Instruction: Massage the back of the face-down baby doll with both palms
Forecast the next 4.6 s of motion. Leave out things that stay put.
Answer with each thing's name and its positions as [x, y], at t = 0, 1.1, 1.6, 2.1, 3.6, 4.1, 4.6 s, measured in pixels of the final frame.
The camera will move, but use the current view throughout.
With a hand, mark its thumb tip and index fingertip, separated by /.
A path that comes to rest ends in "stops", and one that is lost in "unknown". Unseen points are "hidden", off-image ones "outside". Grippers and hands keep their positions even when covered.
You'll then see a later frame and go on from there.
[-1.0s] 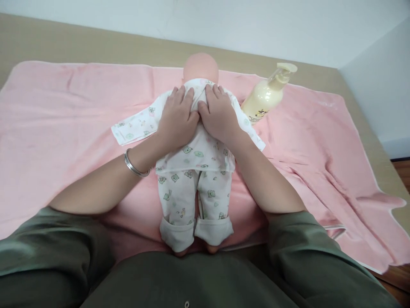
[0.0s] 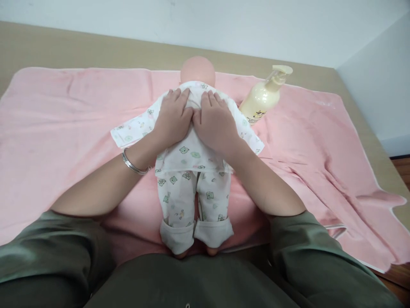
right hand: [197, 111]/[202, 93] [197, 107]/[202, 88] [201, 104]/[200, 86] [198, 106]/[201, 91] [195, 104]/[192, 86] [197, 106]/[190, 89] [197, 105]/[195, 82]

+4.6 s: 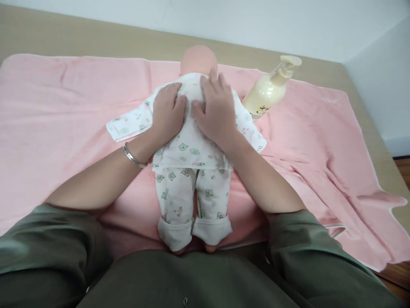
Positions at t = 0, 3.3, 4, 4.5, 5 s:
left hand: [186, 94]/[187, 85] [172, 9]/[207, 44] unknown
right hand: [197, 98]/[195, 74] [182, 98]/[181, 54] unknown

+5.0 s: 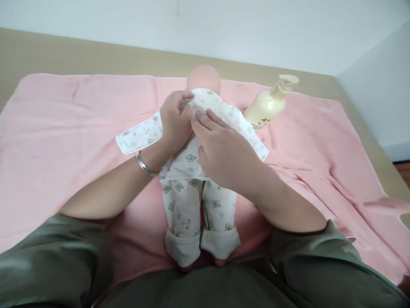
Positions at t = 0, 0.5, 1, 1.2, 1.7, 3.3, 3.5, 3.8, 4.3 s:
left hand: [190, 104]/[195, 100] [187, 109]/[195, 101] [186, 109]/[194, 101] [190, 103]/[194, 103] [188, 106]/[193, 102] [201, 109]/[202, 107] [203, 109]/[201, 100] [203, 116]/[203, 101] [196, 107]/[197, 102]
right hand: [204, 139]/[184, 117] [202, 119]/[210, 100] [201, 112]/[204, 94] [192, 120]/[189, 103] [195, 124]/[197, 103] [202, 120]/[205, 101] [202, 115]/[205, 99] [209, 108]/[214, 93] [200, 115]/[202, 97]

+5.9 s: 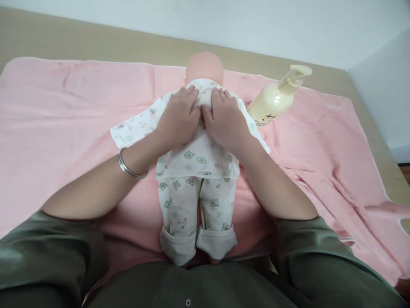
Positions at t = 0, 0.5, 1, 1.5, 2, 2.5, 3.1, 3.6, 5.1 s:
left hand: [198, 105]/[203, 89] [203, 110]/[200, 92] [197, 103]/[199, 83] [199, 104]/[196, 85] [204, 107]/[202, 88] [199, 101]/[200, 85] [193, 101]/[193, 90] [196, 100]/[194, 89] [198, 102]/[194, 93]
right hand: [203, 106]/[212, 90] [207, 102]/[209, 90] [204, 114]/[207, 99] [208, 104]/[209, 87] [207, 104]/[209, 87] [204, 108]/[203, 109] [207, 100]/[205, 103] [206, 117]/[207, 126] [205, 110]/[207, 125]

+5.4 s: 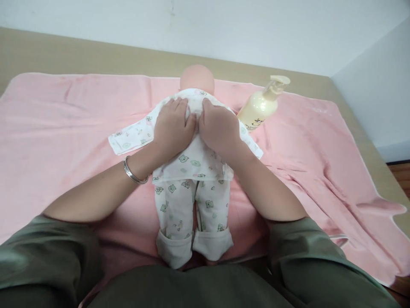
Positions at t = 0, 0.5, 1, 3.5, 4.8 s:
left hand: [193, 113]/[189, 100] [191, 110]/[189, 99] [193, 108]/[188, 97] [194, 110]/[192, 104] [217, 64]/[242, 71]
right hand: [204, 113]/[203, 113] [201, 112]/[201, 123] [199, 110]/[199, 97] [200, 111]/[193, 92] [280, 56]/[284, 28]

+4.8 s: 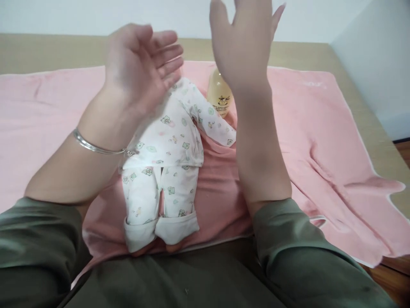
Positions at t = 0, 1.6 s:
right hand: [222, 9]/outside [221, 42]/[220, 30]

